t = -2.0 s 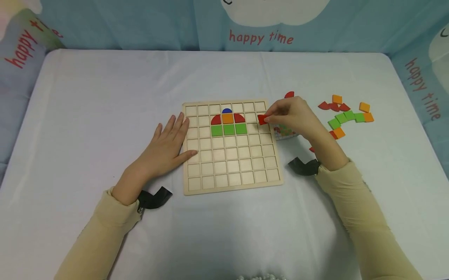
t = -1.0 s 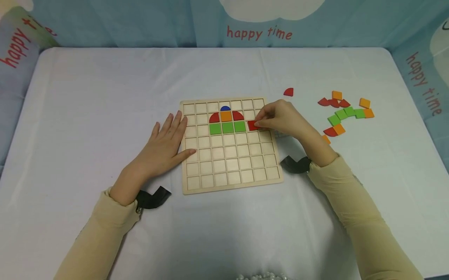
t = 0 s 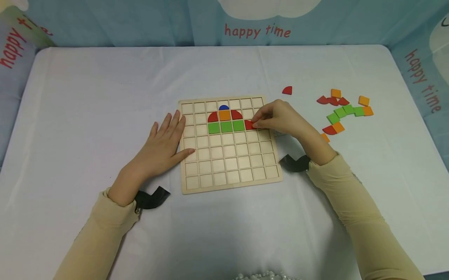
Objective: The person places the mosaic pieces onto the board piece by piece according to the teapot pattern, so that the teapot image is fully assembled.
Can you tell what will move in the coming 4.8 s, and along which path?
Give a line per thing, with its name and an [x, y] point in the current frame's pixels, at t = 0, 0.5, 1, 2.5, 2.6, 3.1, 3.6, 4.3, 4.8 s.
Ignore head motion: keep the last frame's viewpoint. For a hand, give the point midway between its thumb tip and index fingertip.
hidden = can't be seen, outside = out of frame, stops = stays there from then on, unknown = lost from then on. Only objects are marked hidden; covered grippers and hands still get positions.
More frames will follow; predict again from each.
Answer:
orange square tile: [338, 128] [338, 128] [338, 128] [336, 127] [336, 127] [334, 127] [333, 128] [332, 128] [316, 140]
right hand: [249, 124] [273, 111] [300, 108] [335, 127] [335, 127] [333, 127] [333, 128] [330, 131] [313, 142]

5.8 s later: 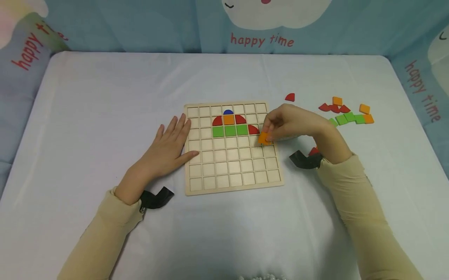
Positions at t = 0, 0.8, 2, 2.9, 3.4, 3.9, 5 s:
orange square tile: [265, 138] [222, 140] stops
right hand: [263, 137] [220, 138] [221, 136] [287, 114] [308, 113] [319, 115] [328, 117]

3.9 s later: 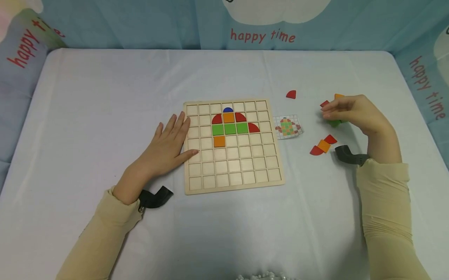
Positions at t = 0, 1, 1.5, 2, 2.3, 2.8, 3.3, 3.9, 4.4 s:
green square tile: [335, 123] [333, 122] [330, 121] [330, 121] [330, 121] [328, 124] [327, 123] [328, 114] [299, 109]
right hand: [321, 113] [330, 115] [328, 117] [328, 118] [328, 119] [327, 121] [324, 122] [326, 115] [300, 110]

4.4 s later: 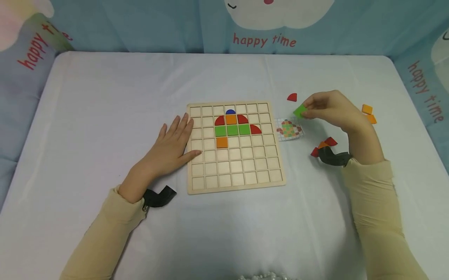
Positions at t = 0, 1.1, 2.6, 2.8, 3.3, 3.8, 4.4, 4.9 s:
green square tile: [300, 111] [237, 140] [234, 142] stops
right hand: [301, 112] [235, 138] [231, 138] [232, 138] [233, 139] [247, 134] [298, 113] [327, 104]

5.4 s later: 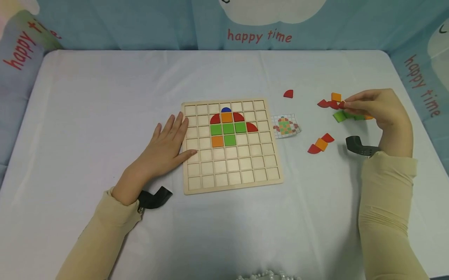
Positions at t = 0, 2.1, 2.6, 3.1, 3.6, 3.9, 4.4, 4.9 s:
orange square tile: [368, 117] hidden [357, 114] [356, 113] [349, 102] [333, 100] [297, 106] [263, 114]

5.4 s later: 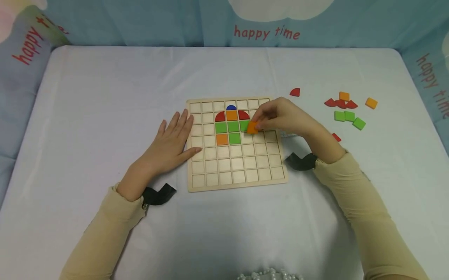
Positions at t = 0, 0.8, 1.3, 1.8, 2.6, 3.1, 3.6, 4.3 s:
orange square tile: [253, 128] [247, 137] stops
right hand: [251, 125] [247, 132] [247, 131] [260, 122] [306, 110] [313, 107] [317, 107] [323, 104]

